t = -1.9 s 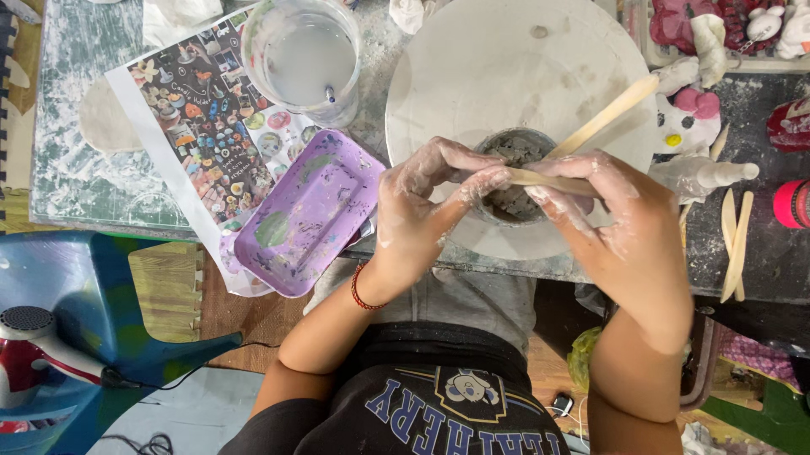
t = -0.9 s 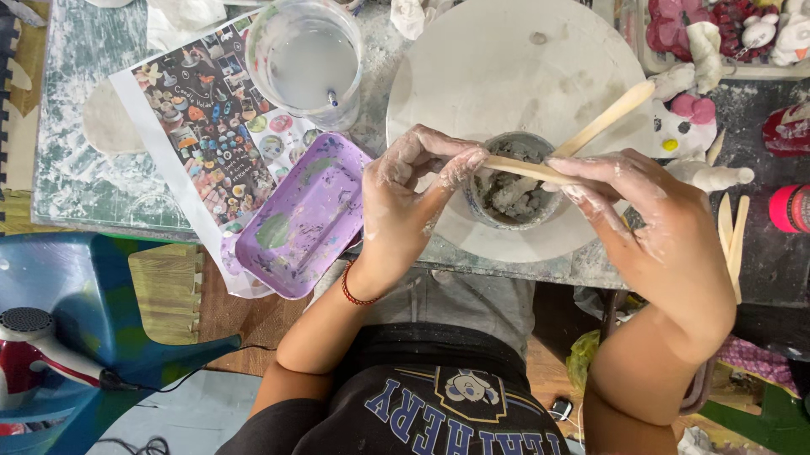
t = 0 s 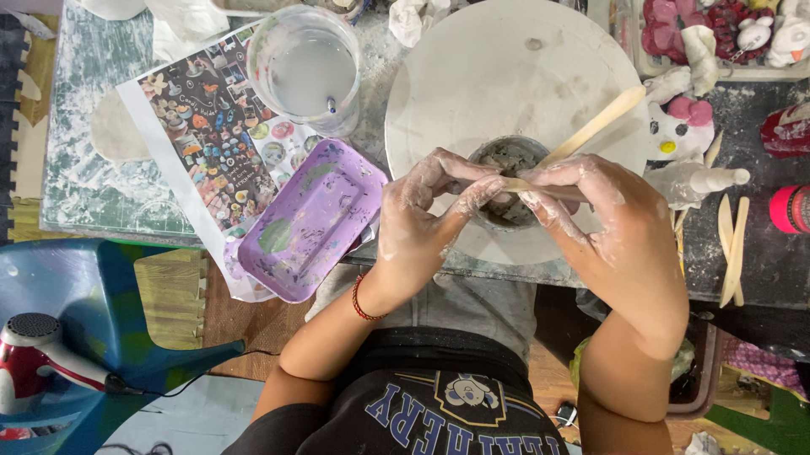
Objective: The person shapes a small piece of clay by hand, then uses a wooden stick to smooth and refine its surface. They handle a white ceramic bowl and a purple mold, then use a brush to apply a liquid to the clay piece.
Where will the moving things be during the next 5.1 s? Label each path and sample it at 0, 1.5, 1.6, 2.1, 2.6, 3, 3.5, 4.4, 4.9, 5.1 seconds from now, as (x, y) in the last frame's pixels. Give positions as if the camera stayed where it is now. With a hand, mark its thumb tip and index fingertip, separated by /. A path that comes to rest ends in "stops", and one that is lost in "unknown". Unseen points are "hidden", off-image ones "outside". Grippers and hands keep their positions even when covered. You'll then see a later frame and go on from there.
wooden modeling stick: (547, 190) (550, 193) (546, 193) (556, 184) (549, 180) (530, 176) (519, 174) (529, 171) (528, 178) (538, 183)
left hand: (490, 191)/(487, 173) (501, 197)/(501, 177) (495, 193)/(501, 174) (478, 183)/(480, 167) (466, 164)/(464, 151) (481, 184)/(488, 160) (492, 189)/(500, 169) (497, 190)/(518, 164) (491, 195)/(505, 160) (499, 200)/(515, 164)
right hand: (536, 199)/(547, 179) (525, 199)/(541, 177) (521, 199)/(536, 176) (570, 195)/(577, 174) (559, 195)/(563, 164) (524, 189)/(532, 171) (528, 186)/(535, 173) (539, 185)/(553, 171) (529, 196)/(542, 176) (524, 189)/(543, 176)

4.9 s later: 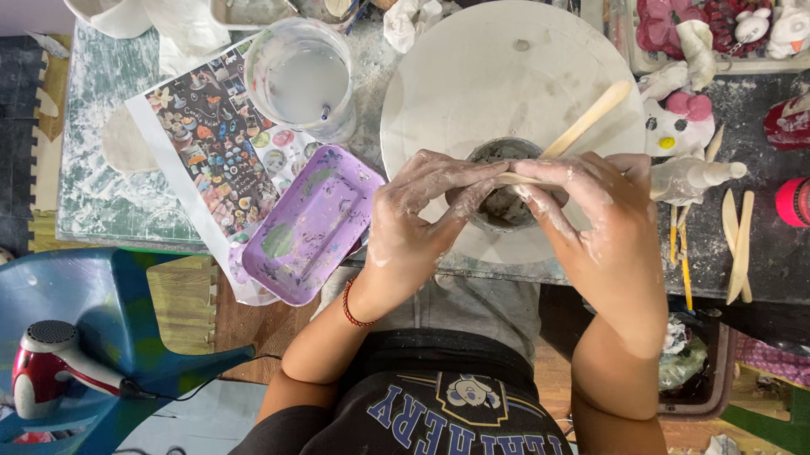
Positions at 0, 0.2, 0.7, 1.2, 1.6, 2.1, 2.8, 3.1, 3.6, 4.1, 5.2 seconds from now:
wooden modeling stick: (519, 178) (528, 183) (528, 180) (542, 171) (538, 173) (539, 182) (530, 182) (538, 185) (578, 195) (575, 202) (595, 186)
left hand: (483, 196)/(495, 162) (491, 200)/(504, 165) (451, 179)/(461, 158) (471, 188)/(483, 162) (474, 195)/(488, 169) (471, 192)/(486, 165) (483, 189)/(487, 160) (478, 183)/(482, 152) (515, 216)/(519, 189) (511, 221)/(514, 195) (495, 191)/(491, 168)
right hand: (521, 196)/(532, 176) (516, 189)/(533, 175) (551, 199)/(546, 170) (543, 186)/(551, 162) (523, 187)/(539, 161) (512, 191)/(532, 169) (522, 193)/(533, 171) (526, 202)/(539, 175) (535, 199)/(569, 193) (539, 209)/(570, 192) (554, 189)/(566, 184)

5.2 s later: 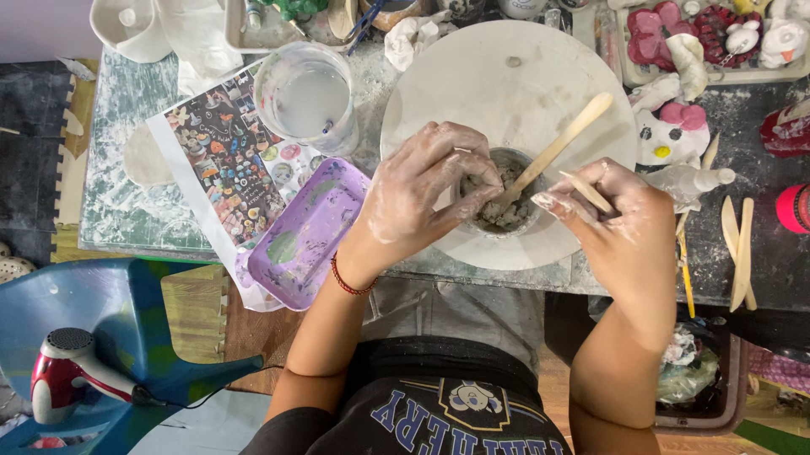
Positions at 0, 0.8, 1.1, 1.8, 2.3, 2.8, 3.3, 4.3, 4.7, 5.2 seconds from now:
wooden modeling stick: (591, 193) (593, 197) (594, 194) (588, 212) (594, 209) (598, 195) (601, 183) (585, 185) (580, 187) (578, 189)
left hand: (490, 199)/(484, 177) (494, 218)/(516, 193) (492, 219)/(511, 194) (505, 222)/(504, 196) (506, 228)/(507, 200) (507, 232)/(502, 205) (503, 225)/(516, 194) (506, 214)/(516, 175) (505, 207)/(512, 178) (506, 207)/(515, 174)
right hand: (551, 197)/(563, 191) (534, 205)/(568, 212) (532, 208)/(554, 207) (530, 207)/(544, 201) (528, 208)/(546, 211) (524, 218)/(531, 213) (529, 207)/(541, 204) (522, 193)/(543, 190) stops

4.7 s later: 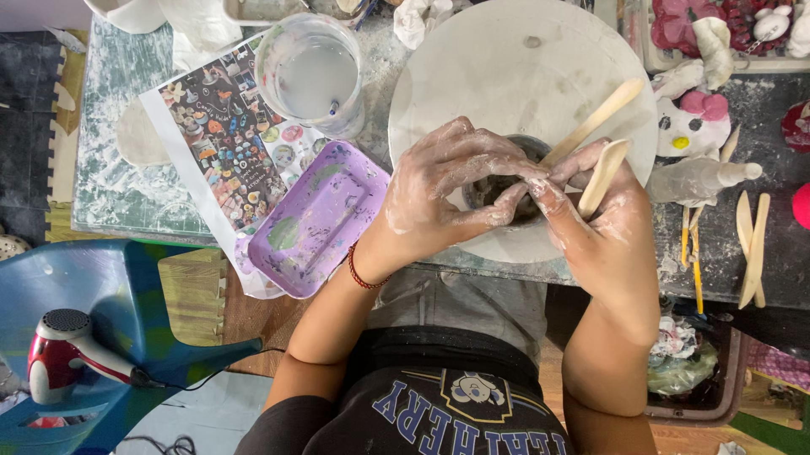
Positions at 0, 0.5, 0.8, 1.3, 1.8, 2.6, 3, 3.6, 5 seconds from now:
wooden modeling stick: (601, 179) (598, 181) (593, 190) (624, 201) (701, 358) outside outside (591, 269) (581, 182)
cup of wet gray clay with a stick in it: (509, 182) (509, 182) (509, 182) (525, 177) (652, 283) (774, 271) (751, 269) stops
purple plastic tray mold: (319, 219) (319, 219) (319, 219) (319, 219) (319, 219) (319, 219) (319, 219) (319, 219) (511, 175)
left hand: (522, 198)/(533, 167) (523, 198)/(536, 164) (516, 190)/(524, 168) (514, 239)/(492, 142) (647, 337)/(683, 230) (741, 294)/(803, 268) (723, 300)/(756, 283) (503, 279)/(545, 223) (465, 277)/(413, 171)
right hand: (539, 183)/(560, 179) (539, 185)/(563, 179) (545, 187)/(562, 183) (539, 206)/(599, 158) (618, 321)/(708, 263) (798, 315)/outside (771, 327)/outside (584, 277)/(592, 248) (528, 176)/(561, 166)

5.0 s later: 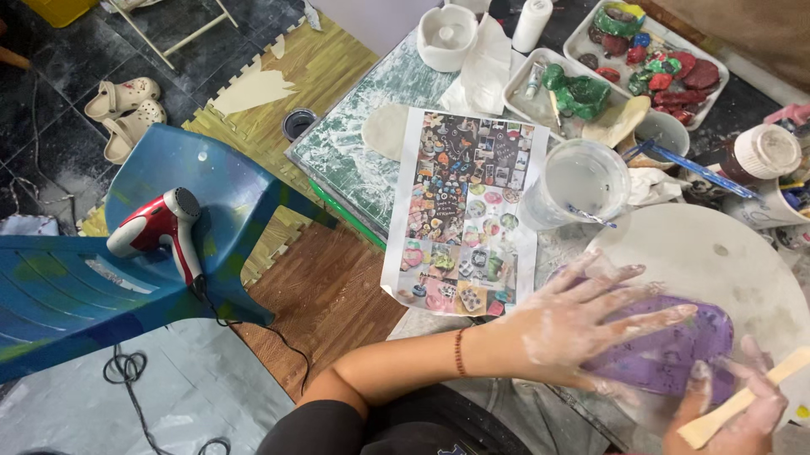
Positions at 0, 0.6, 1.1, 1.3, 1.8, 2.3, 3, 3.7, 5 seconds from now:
wooden modeling stick: (744, 397) (708, 385) (657, 176) (571, 101) (510, 46) (658, 172) outside outside outside
purple plastic tray mold: (658, 346) (655, 331) (645, 333) stops
white ceramic bowl with center knob: (447, 37) (447, 37) (447, 37) (448, 46) (439, 47) (518, 143) (684, 413) (637, 394) outside
left hand: (622, 404)/(675, 309) (597, 390)/(636, 336) (447, 98)/(450, 29) (447, 75)/outside (442, 74)/(448, 1) (481, 208)/(530, 77) (656, 365)/(683, 313) outside/(633, 347) outside
right hand: (695, 361)/(727, 373) (675, 362)/(690, 368) (599, 209)/(608, 142) (519, 127)/(521, 70) (495, 81)/(493, 39) (563, 236)/(619, 106) (598, 451)/outside (665, 454)/(780, 446) outside

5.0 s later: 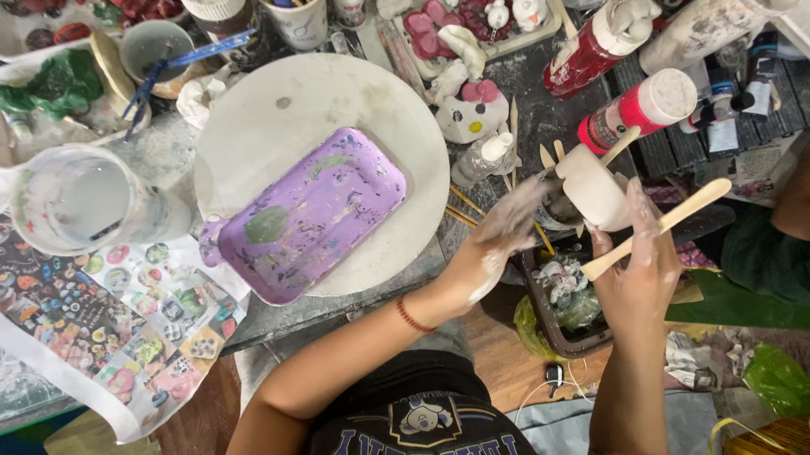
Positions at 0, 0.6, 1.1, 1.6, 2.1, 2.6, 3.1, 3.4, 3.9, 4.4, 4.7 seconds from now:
wooden modeling stick: (656, 229) (670, 256) (546, 288) (455, 267) (414, 312) (410, 296) (443, 284) (445, 285) (408, 315) (418, 298) (403, 303)
white ceramic bowl with center knob: (594, 188) (614, 197) (452, 295) (361, 285) (323, 332) (317, 279) (336, 285) (330, 285) (343, 306) (315, 289) (322, 288)
left hand: (532, 242)/(539, 177) (547, 238)/(561, 166) (364, 307)/(414, 226) (294, 312)/(339, 208) (247, 348)/(334, 248) (238, 275)/(303, 203) (259, 272)/(335, 211) (248, 282)/(337, 215) (282, 299)/(350, 233) (242, 289)/(299, 216) (245, 287)/(313, 221)
right hand: (597, 225)/(634, 187) (635, 236)/(678, 208) (509, 324)/(530, 254) (424, 268)/(427, 226) (385, 338)/(388, 265) (375, 352)/(385, 257) (408, 297)/(416, 267) (407, 305)/(422, 261) (332, 382)/(391, 265) (363, 328)/(380, 264) (356, 351)/(361, 260)

